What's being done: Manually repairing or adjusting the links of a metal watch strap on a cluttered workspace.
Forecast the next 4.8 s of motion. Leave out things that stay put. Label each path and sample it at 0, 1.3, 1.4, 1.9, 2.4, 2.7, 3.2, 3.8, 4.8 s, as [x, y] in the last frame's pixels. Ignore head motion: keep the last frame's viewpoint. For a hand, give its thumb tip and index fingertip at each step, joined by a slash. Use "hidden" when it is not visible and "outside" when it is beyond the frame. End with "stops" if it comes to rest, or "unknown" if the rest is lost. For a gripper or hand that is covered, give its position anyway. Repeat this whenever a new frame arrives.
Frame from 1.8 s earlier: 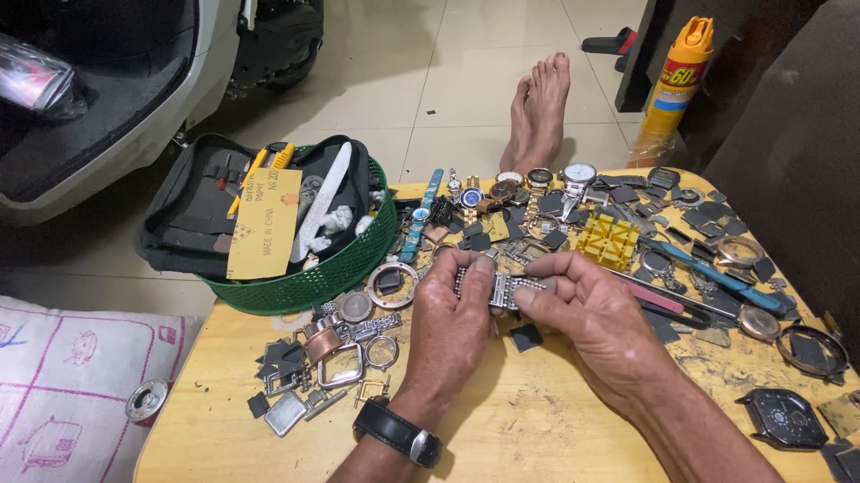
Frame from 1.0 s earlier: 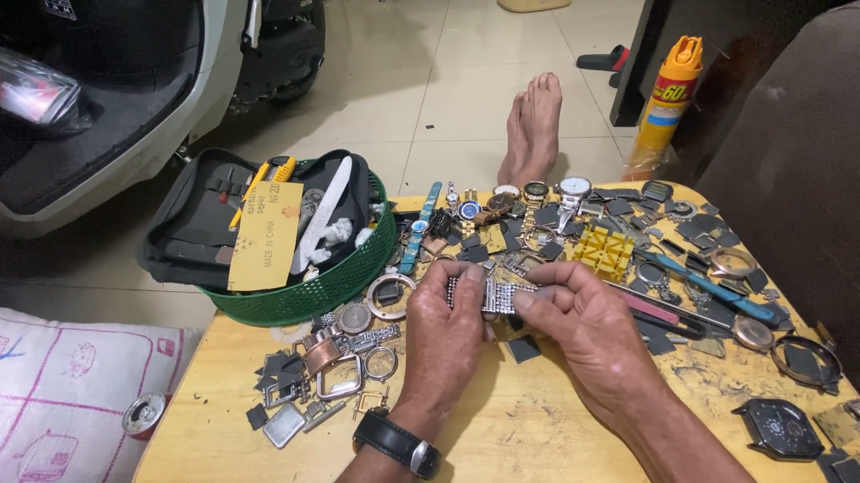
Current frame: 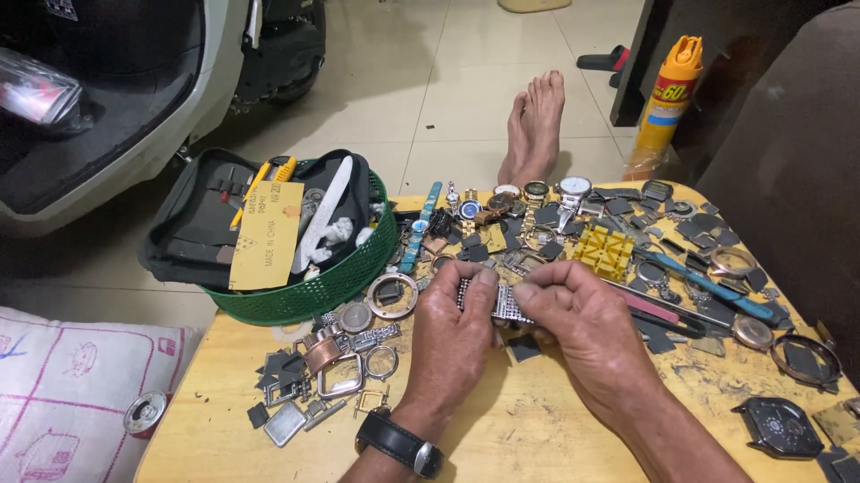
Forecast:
right hand: [526, 296]/[526, 283] [527, 294]/[527, 278] [526, 301]/[528, 264] [529, 292]/[527, 276] [522, 303]/[531, 263] [528, 300]/[540, 260] [540, 285]/[540, 269] [538, 295]/[537, 270] [528, 301]/[533, 265]

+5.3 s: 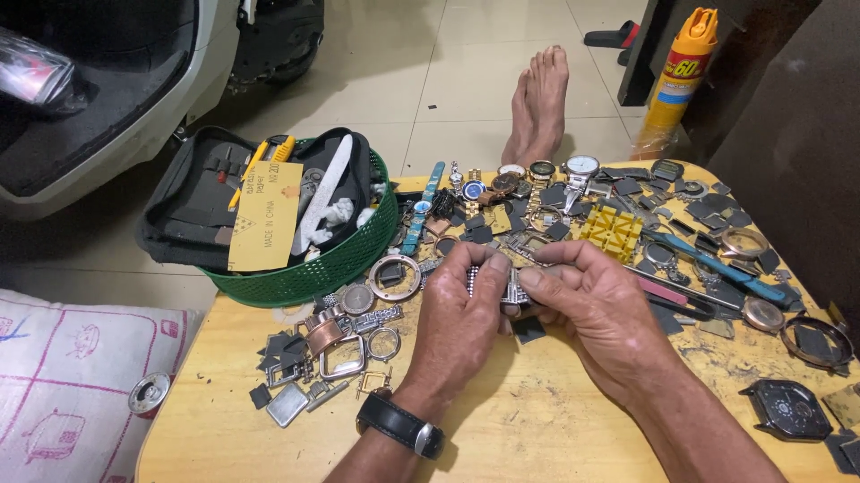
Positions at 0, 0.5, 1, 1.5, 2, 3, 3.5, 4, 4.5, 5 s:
right hand: [537, 282]/[540, 255] [530, 276]/[531, 265] [527, 284]/[533, 258] [535, 267]/[540, 261] [532, 281]/[536, 260] [532, 288]/[533, 259] [535, 270]/[537, 263] [528, 290]/[527, 262] [529, 278]/[528, 277] [533, 291]/[535, 256]

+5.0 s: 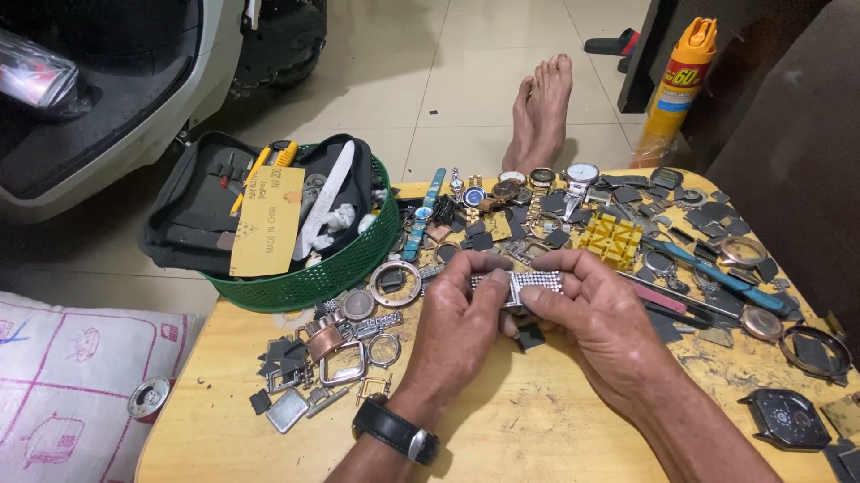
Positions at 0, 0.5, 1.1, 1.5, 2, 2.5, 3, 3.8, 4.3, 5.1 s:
left hand: [506, 281]/[512, 267] [512, 283]/[518, 278] [511, 280]/[517, 277] [502, 278]/[510, 274] [514, 281]/[516, 275] [513, 281]/[514, 283] [497, 270]/[498, 271] stops
right hand: [535, 297]/[537, 262] [537, 288]/[538, 266] [544, 279]/[543, 269] [542, 295]/[536, 267] [537, 298]/[531, 277] [537, 294]/[536, 273] [534, 305]/[530, 267] [548, 285]/[541, 271] [543, 299]/[534, 274] [539, 299]/[533, 277]

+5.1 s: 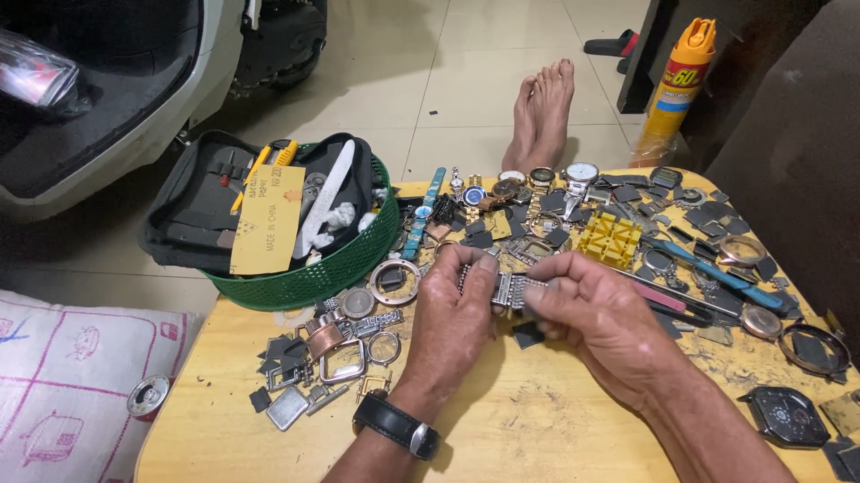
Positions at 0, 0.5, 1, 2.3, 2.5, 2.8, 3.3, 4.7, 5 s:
silver metal link watch strap: [504, 288] [508, 293] [505, 290] [506, 288] [507, 291] [510, 288] [510, 289] [503, 266] [501, 273]
left hand: [493, 265]/[496, 271] [497, 268]/[503, 269] [496, 265]/[500, 269] [501, 268]/[500, 273] [505, 272]/[504, 275] [508, 272]/[505, 279] [504, 270]/[501, 275] [495, 278]/[474, 236] [505, 276]/[500, 252]
right hand: [539, 298]/[533, 276] [540, 283]/[537, 273] [531, 296]/[524, 274] [519, 306]/[515, 272] [527, 291]/[524, 273] [521, 301]/[516, 273] [550, 273]/[546, 261] [553, 280]/[558, 260] [557, 286]/[555, 260]

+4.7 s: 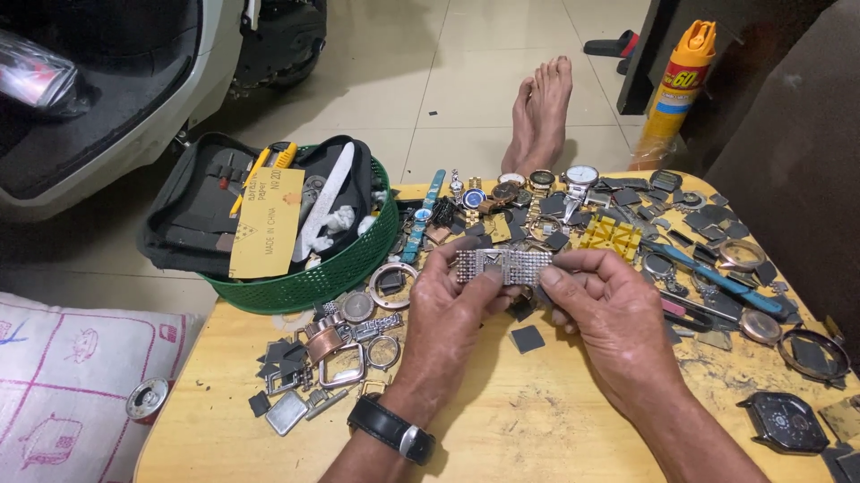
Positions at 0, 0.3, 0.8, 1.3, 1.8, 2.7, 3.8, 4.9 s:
small dark sandpaper piece: [542, 294] [542, 281] [527, 291] [518, 293] [519, 290] [516, 304] [533, 288] [513, 303]
left hand: [494, 279]/[473, 237] [504, 277]/[499, 253] [507, 277]/[501, 265] [505, 275]/[500, 259] [509, 282]/[505, 274] [508, 282]/[504, 258] [508, 282]/[510, 263] [506, 279]/[513, 265]
right hand: [552, 281]/[557, 262] [556, 288]/[555, 261] [532, 306]/[531, 287] [531, 308]/[529, 284] [530, 299]/[535, 287] [530, 310]/[528, 306] [538, 294]/[540, 286] [524, 307]/[526, 306]

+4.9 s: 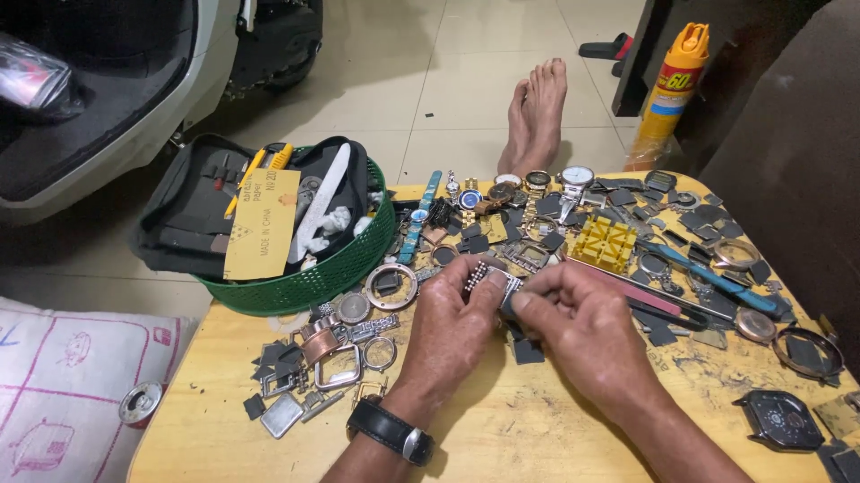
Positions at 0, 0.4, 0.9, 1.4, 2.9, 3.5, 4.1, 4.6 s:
small dark sandpaper piece: [508, 305] [524, 290] [510, 296] [502, 307] [524, 289] [514, 301] [504, 306] [514, 296]
left hand: [501, 281]/[508, 267] [498, 281]/[502, 267] [486, 273]/[498, 274] [493, 279]/[495, 270] [493, 276]/[495, 268] [503, 286]/[481, 246] [489, 284]/[479, 245] [491, 287]/[480, 248]
right hand: [519, 308]/[521, 308] [530, 293]/[531, 288] [521, 301]/[520, 298] [513, 314]/[511, 304] [534, 295]/[535, 283] [520, 310]/[520, 299] [516, 316]/[512, 305] [523, 302]/[523, 294]

